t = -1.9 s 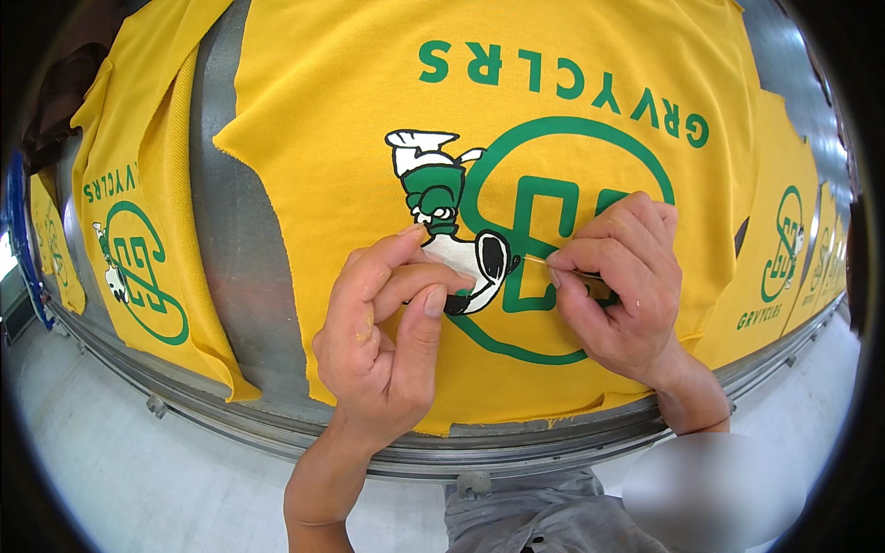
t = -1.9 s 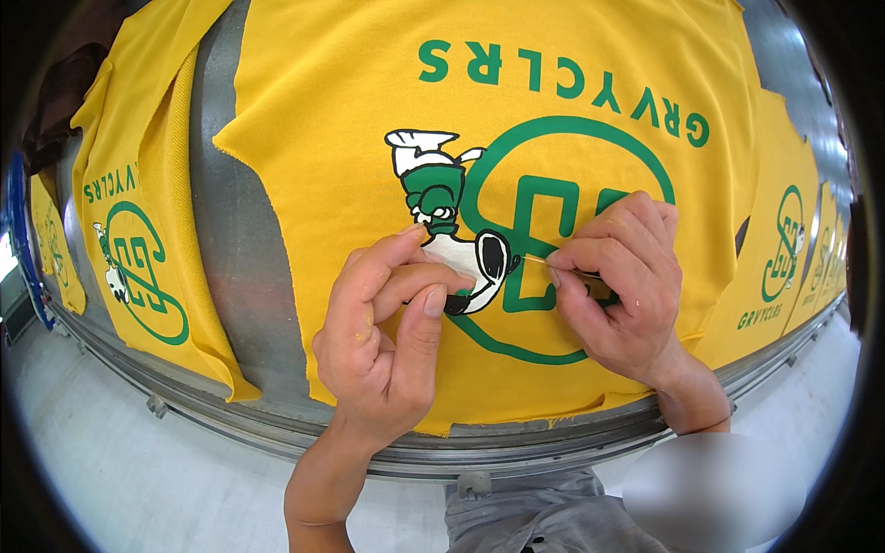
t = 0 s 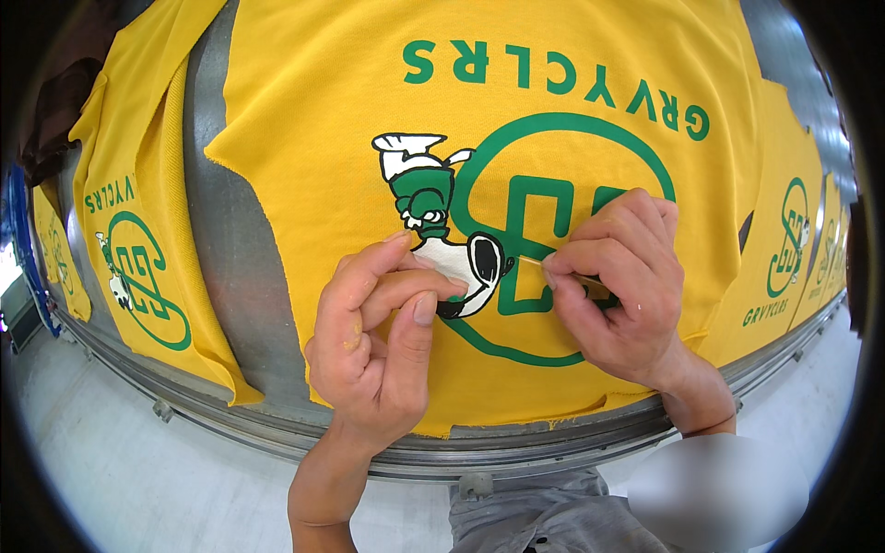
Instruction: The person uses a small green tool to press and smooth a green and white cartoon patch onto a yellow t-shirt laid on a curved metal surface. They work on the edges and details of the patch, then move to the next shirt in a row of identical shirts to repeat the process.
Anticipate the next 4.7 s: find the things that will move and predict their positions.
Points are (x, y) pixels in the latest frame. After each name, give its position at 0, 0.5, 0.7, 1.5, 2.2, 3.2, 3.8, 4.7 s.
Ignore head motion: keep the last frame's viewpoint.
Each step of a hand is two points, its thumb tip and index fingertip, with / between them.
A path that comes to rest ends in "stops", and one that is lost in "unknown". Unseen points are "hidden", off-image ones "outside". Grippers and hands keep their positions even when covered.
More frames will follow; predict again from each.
thin wooden toothpick: (536, 261) (508, 363) hidden hidden hidden hidden hidden hidden
left hand: (425, 293)/(401, 240) (317, 273)/(301, 220) (250, 328)/(236, 274) (497, 503)/(472, 465) (602, 465)/(575, 433) (769, 341)/(756, 317) (772, 407)/(763, 390) (799, 381)/(796, 370)
right hand: (572, 272)/(572, 271) (530, 342)/(541, 352) (539, 316)/(547, 322) (779, 337)/(775, 336) (791, 313)/(786, 310) (797, 301)/(793, 300) (798, 307)/(795, 306) (828, 304)/(826, 304)

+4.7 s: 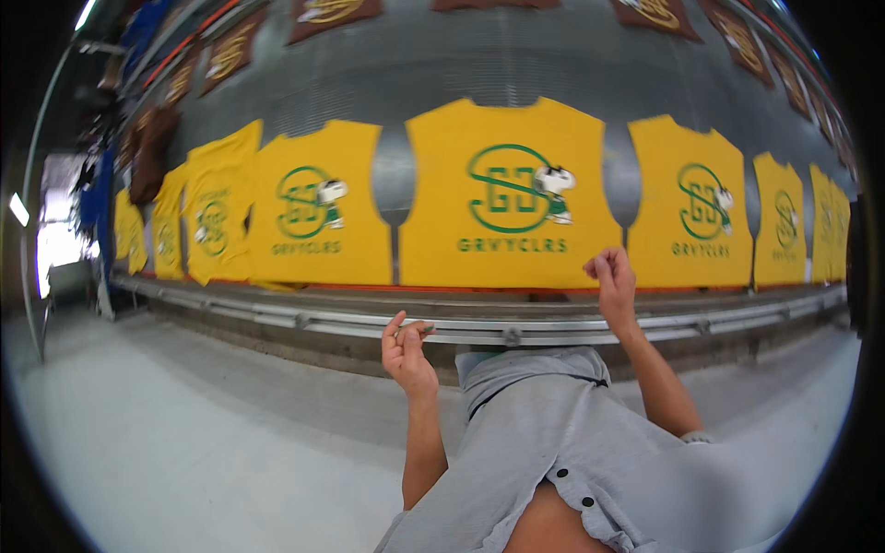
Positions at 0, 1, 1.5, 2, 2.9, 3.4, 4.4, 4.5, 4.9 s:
left hand: (409, 329)/(400, 313) (455, 259)/(448, 248) (470, 252)/(463, 241) (489, 250)/(482, 240) (660, 272)/(647, 259) (697, 266)/(685, 252) (793, 329)/(794, 320) (797, 324)/(797, 315) (821, 315)/(821, 309)
right hand: (603, 258)/(600, 260) (647, 276)/(646, 278) (651, 288)/(649, 288) (660, 292)/(657, 293) (748, 282)/(745, 282) (762, 301)/(758, 302) (801, 351)/(799, 352) (802, 347)/(800, 347) (811, 352)/(809, 352)

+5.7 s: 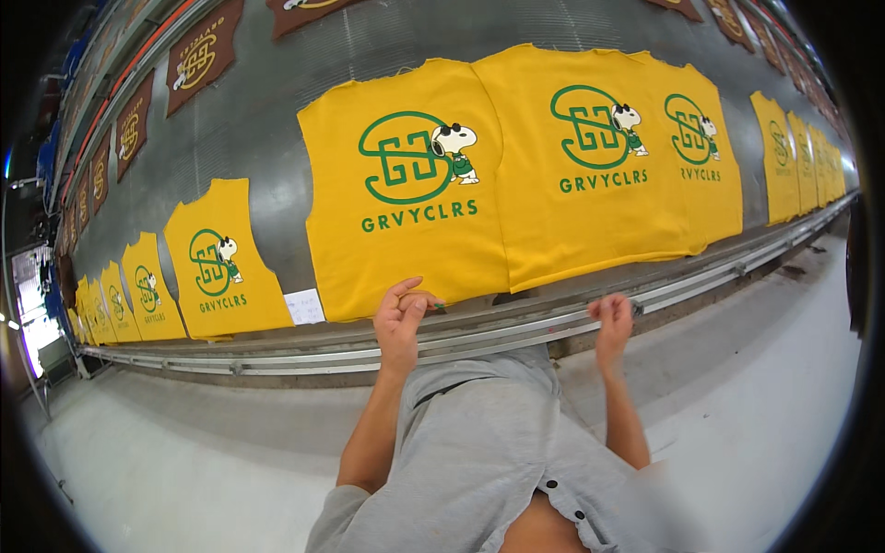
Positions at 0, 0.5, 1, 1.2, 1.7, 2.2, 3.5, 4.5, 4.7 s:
yellow printed t-shirt panel: (408, 189) (408, 189) (408, 189) (408, 199) (283, 319) (313, 184) (414, 199) stops
left hand: (422, 299)/(418, 279) (312, 312)/(282, 331) (332, 290)/(309, 307) (322, 299)/(301, 313) (156, 444)/(147, 446) outside (299, 297)/(272, 289) (315, 246)/(299, 234) (319, 247)/(303, 234)
right hand: (607, 299)/(604, 303) (476, 94)/(476, 92) (320, 176)/(315, 176) (328, 169)/(323, 165) (327, 342)/(306, 337) (452, 200)/(447, 204) (312, 177)/(318, 177) (348, 236)/(347, 234) (348, 243)/(345, 240)

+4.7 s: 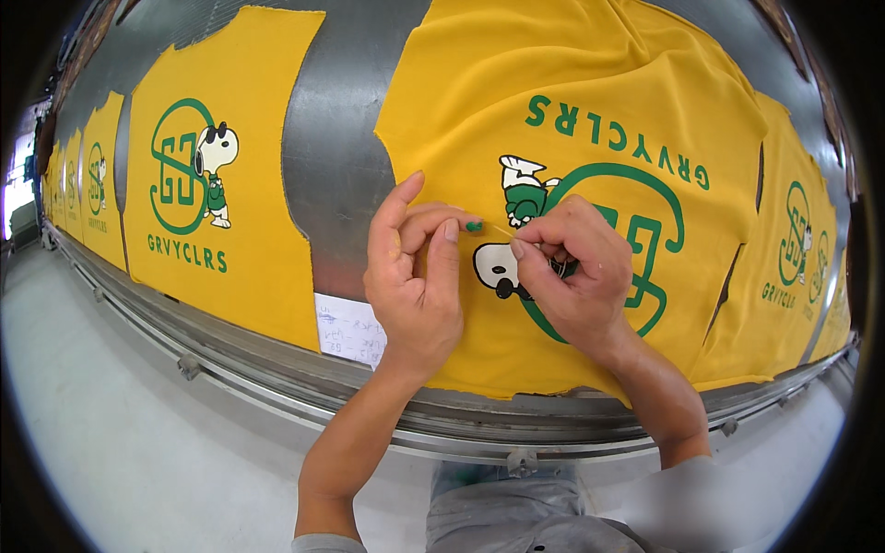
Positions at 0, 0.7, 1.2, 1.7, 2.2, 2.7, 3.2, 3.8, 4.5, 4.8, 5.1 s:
thin wooden toothpick: (503, 232) (499, 236) (535, 197) (530, 202) (528, 199) (527, 200) (528, 200) (527, 203) stops
right hand: (521, 247)/(526, 243) (520, 249)/(524, 247) (557, 208)/(559, 201) (552, 208)/(555, 206) (554, 205)/(554, 204) (553, 209)/(554, 205) (555, 209)/(555, 204) (556, 214)/(557, 207) stops

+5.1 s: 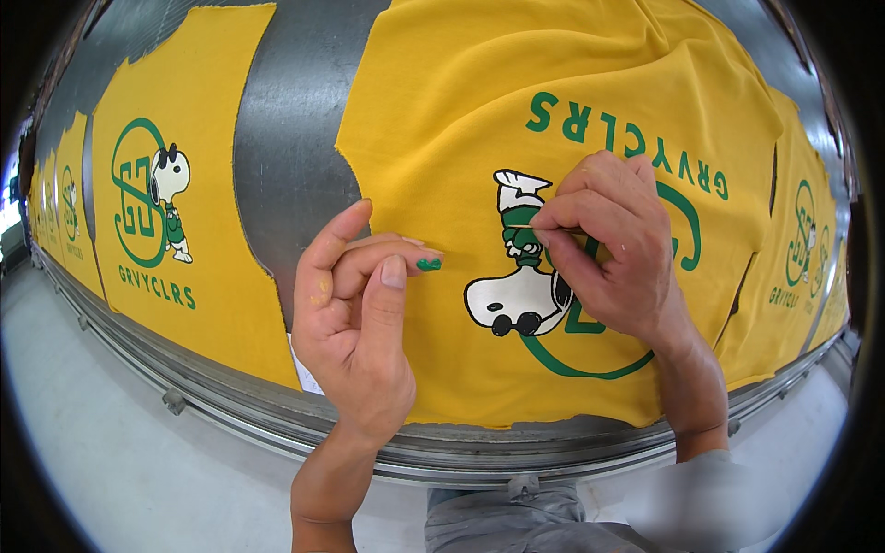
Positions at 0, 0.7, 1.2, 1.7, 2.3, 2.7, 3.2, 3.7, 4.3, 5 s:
thin wooden toothpick: (526, 227) (525, 226) (524, 224) (530, 276) (505, 279) (504, 279) (527, 241) stops
left hand: (387, 263)/(362, 208) (390, 264)/(365, 212) (391, 265)/(368, 211) (454, 273)/(428, 220) (451, 271)/(424, 219) (451, 270)/(424, 219) (437, 274)/(414, 217) stops
right hand: (560, 232)/(564, 232) (559, 230)/(562, 230) (557, 231)/(561, 227) (552, 280)/(558, 275) (534, 288)/(540, 288) (533, 287)/(539, 285) (558, 249)/(561, 247) stops

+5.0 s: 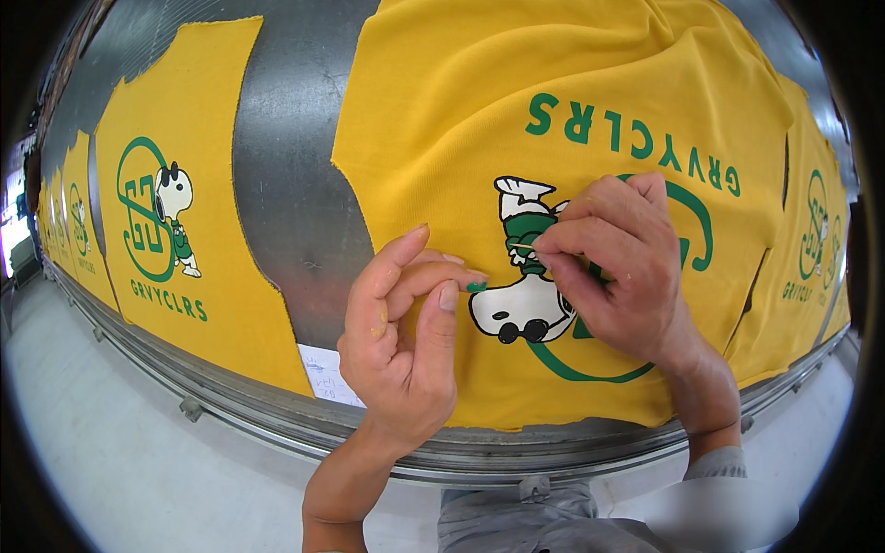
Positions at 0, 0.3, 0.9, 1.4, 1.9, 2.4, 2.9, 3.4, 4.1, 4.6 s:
thin wooden toothpick: (530, 247) (527, 246) (530, 249) (530, 249) (529, 249) (530, 252) (511, 286) (507, 286) (541, 262) (537, 254)
right hand: (561, 253)/(564, 250) (562, 254)/(562, 249) (561, 254)/(564, 251) (561, 254)/(565, 255) (560, 252)/(564, 253) (562, 256)/(563, 252) (552, 289)/(547, 290) (544, 293)/(540, 292) (573, 268)/(572, 267) (569, 264)/(570, 264)

